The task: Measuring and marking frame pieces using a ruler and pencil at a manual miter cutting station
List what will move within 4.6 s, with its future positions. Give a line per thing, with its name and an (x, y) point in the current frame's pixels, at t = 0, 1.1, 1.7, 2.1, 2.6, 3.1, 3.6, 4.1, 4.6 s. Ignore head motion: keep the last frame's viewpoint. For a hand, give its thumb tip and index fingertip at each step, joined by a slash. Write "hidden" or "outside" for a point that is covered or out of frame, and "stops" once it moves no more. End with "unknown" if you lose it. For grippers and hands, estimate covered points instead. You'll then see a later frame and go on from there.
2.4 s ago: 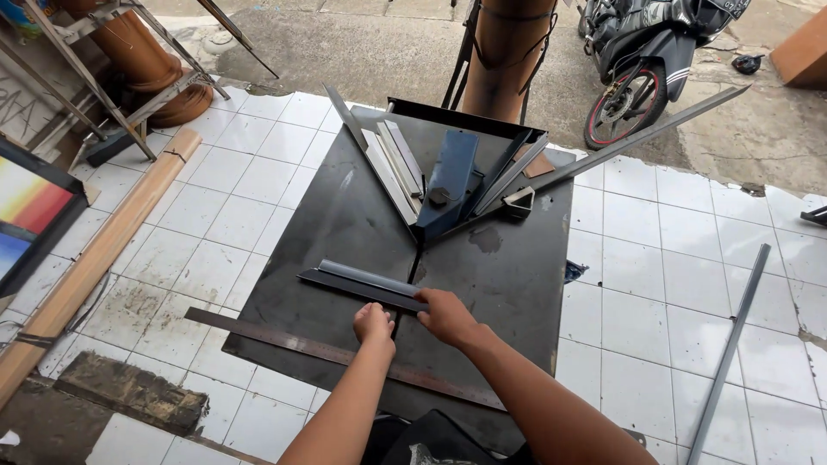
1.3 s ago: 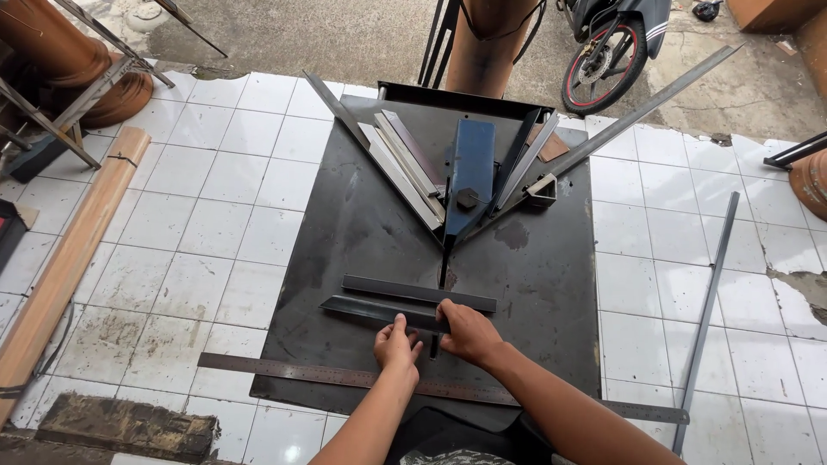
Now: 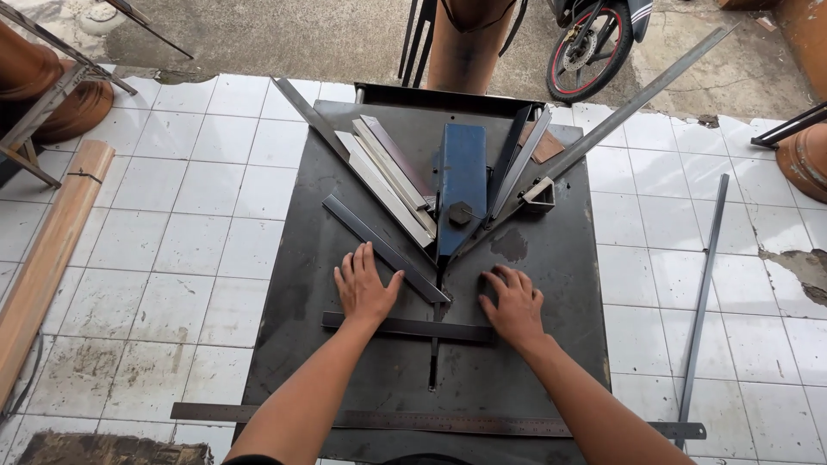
black frame moulding piece: (385, 249) (396, 234) (396, 233) (395, 234) (399, 212) (398, 223) stops
small black moulding offcut: hidden hidden hidden hidden hidden (448, 277) (457, 273) (486, 266) (536, 248)
left hand: (400, 274)/(370, 245) (415, 259)/(385, 225) (416, 259)/(385, 225) (416, 261)/(385, 225) (417, 236)/(387, 202) (419, 250)/(388, 216) (420, 253)/(388, 218) stops
right hand: (482, 297)/(485, 275) (467, 278)/(480, 246) (466, 278)/(481, 246) (466, 277)/(480, 247) (466, 253)/(480, 225) (467, 267)/(482, 237) (456, 274)/(464, 267) (483, 266)/(486, 260) (470, 274)/(468, 249)

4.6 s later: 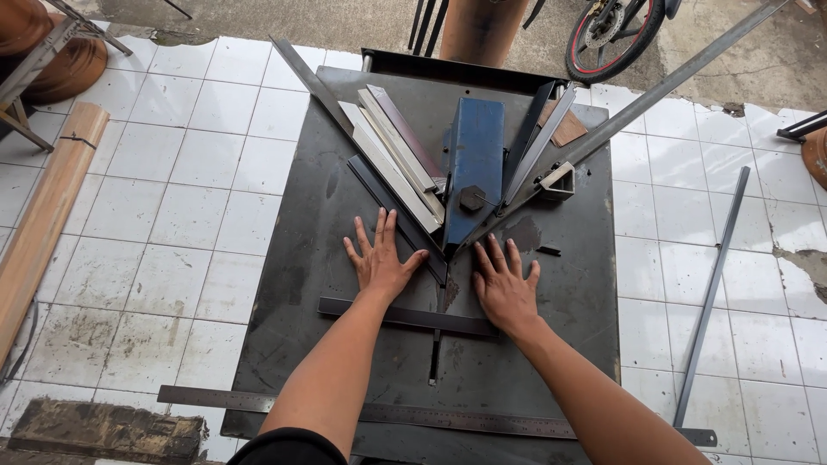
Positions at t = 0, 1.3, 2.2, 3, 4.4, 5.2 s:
black frame moulding piece: (398, 218) (397, 208) (514, 288) (358, 436) (397, 343) (384, 365)
long steel ruler: (435, 417) (435, 417) (435, 417) (477, 385) (522, 370) (546, 377)
left hand: (425, 252)/(393, 211) (426, 245)/(408, 208) (502, 319)/(499, 300) (299, 445)/(314, 416) (338, 329)/(381, 319) (331, 355)/(345, 351)
right hand: (477, 273)/(476, 245) (474, 267)/(474, 236) (578, 265)/(527, 262) (489, 388)/(502, 395) (582, 384)/(597, 394) (569, 382)/(586, 401)

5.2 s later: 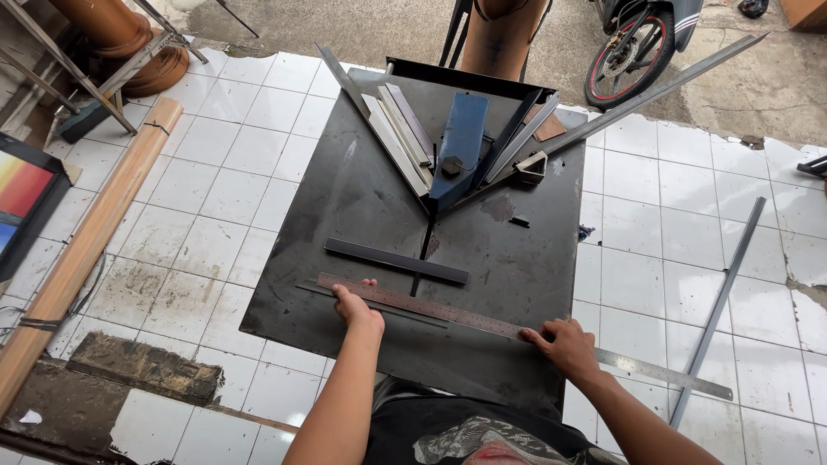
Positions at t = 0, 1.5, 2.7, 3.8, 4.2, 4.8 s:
black frame moulding piece: (395, 261) (390, 270) (369, 233) (394, 174) (396, 174) (400, 148)
long steel ruler: (510, 331) (479, 315) stops
left hand: (332, 288)/(344, 291) (405, 284)/(412, 268) (377, 243)/(382, 230) (411, 212)/(399, 182) (413, 214)/(400, 182) (420, 187)/(407, 156)
right hand: (522, 325)/(538, 346) (461, 297)/(465, 282) (451, 255)/(461, 241) (453, 228)/(459, 213) (455, 227)/(460, 213) (461, 198)/(467, 187)

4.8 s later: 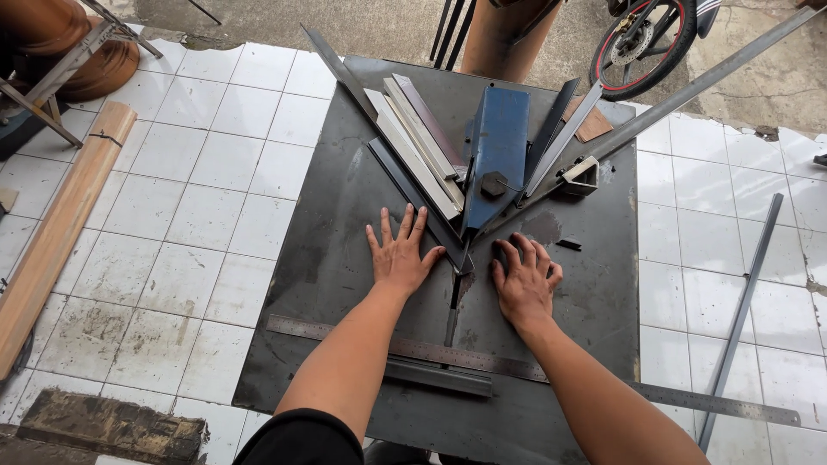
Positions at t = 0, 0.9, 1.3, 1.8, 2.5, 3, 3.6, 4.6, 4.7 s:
black frame moulding piece: (417, 204) (405, 248) (389, 352) (406, 357) (406, 357) (406, 357) (406, 357) (389, 376) (401, 381)
long steel ruler: (523, 369) (523, 369) (523, 369) (523, 369) (523, 369) (523, 369) (523, 369) (569, 380) (562, 369)
small black moulding offcut: (569, 244) (569, 244) (567, 267) hidden hidden hidden hidden hidden hidden
left hand: (442, 248)/(423, 209) (427, 288)/(417, 253) (428, 357)/(417, 338) (584, 375)/(586, 353) (658, 285)/(646, 284) (655, 284)/(651, 278) (505, 356)/(512, 339) (320, 349)/(333, 352) (335, 347)/(348, 351)
right hand: (496, 261)/(500, 245) (466, 343)/(457, 337) (561, 279)/(552, 266) (653, 311)/(641, 299) (570, 262)/(565, 264) (583, 259)/(585, 261) (593, 290)/(581, 301) (561, 386)/(586, 401) (572, 379)/(592, 400)

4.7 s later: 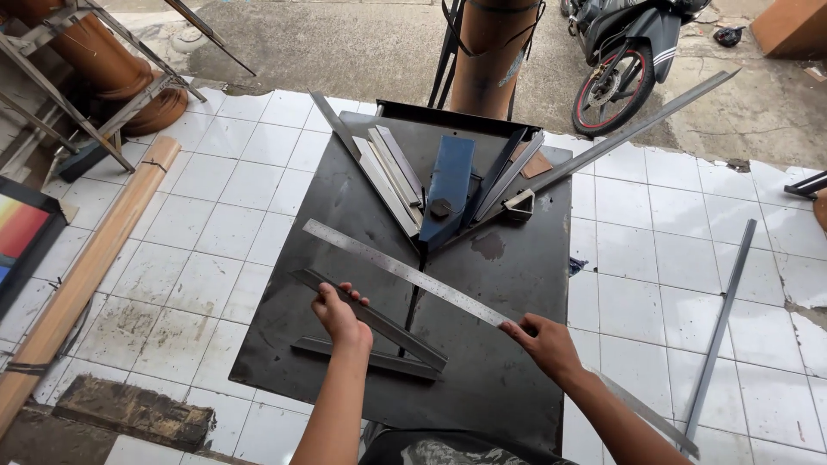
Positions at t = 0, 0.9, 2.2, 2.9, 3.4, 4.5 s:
black frame moulding piece: (371, 319) (368, 294) (389, 288) (385, 287) (387, 286) (389, 282)
long steel ruler: (504, 324) (487, 333) (469, 330) (467, 330) (471, 331) (477, 332)
left hand: (322, 287)/(331, 292) (314, 265)/(339, 266) (342, 266)/(371, 266) (342, 269)/(367, 264) (345, 267)/(371, 266) (348, 262)/(373, 262)
right hand: (503, 323)/(521, 342) (461, 209)/(466, 212) (449, 316)/(465, 337) (452, 321)/(459, 337) stops

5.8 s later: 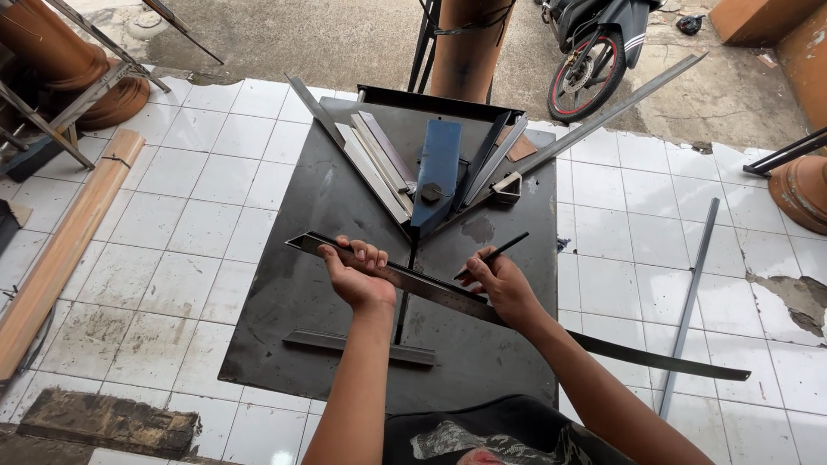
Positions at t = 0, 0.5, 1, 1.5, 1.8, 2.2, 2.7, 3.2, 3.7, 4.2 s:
right hand: (469, 257)/(469, 268) (470, 271)/(479, 272) (464, 276)/(475, 274) (459, 270)/(466, 269) (459, 271)/(466, 270) (459, 272)/(465, 270) (458, 272)/(465, 271) (458, 275)/(465, 273) (458, 274)/(465, 274) (473, 261)/(466, 261)

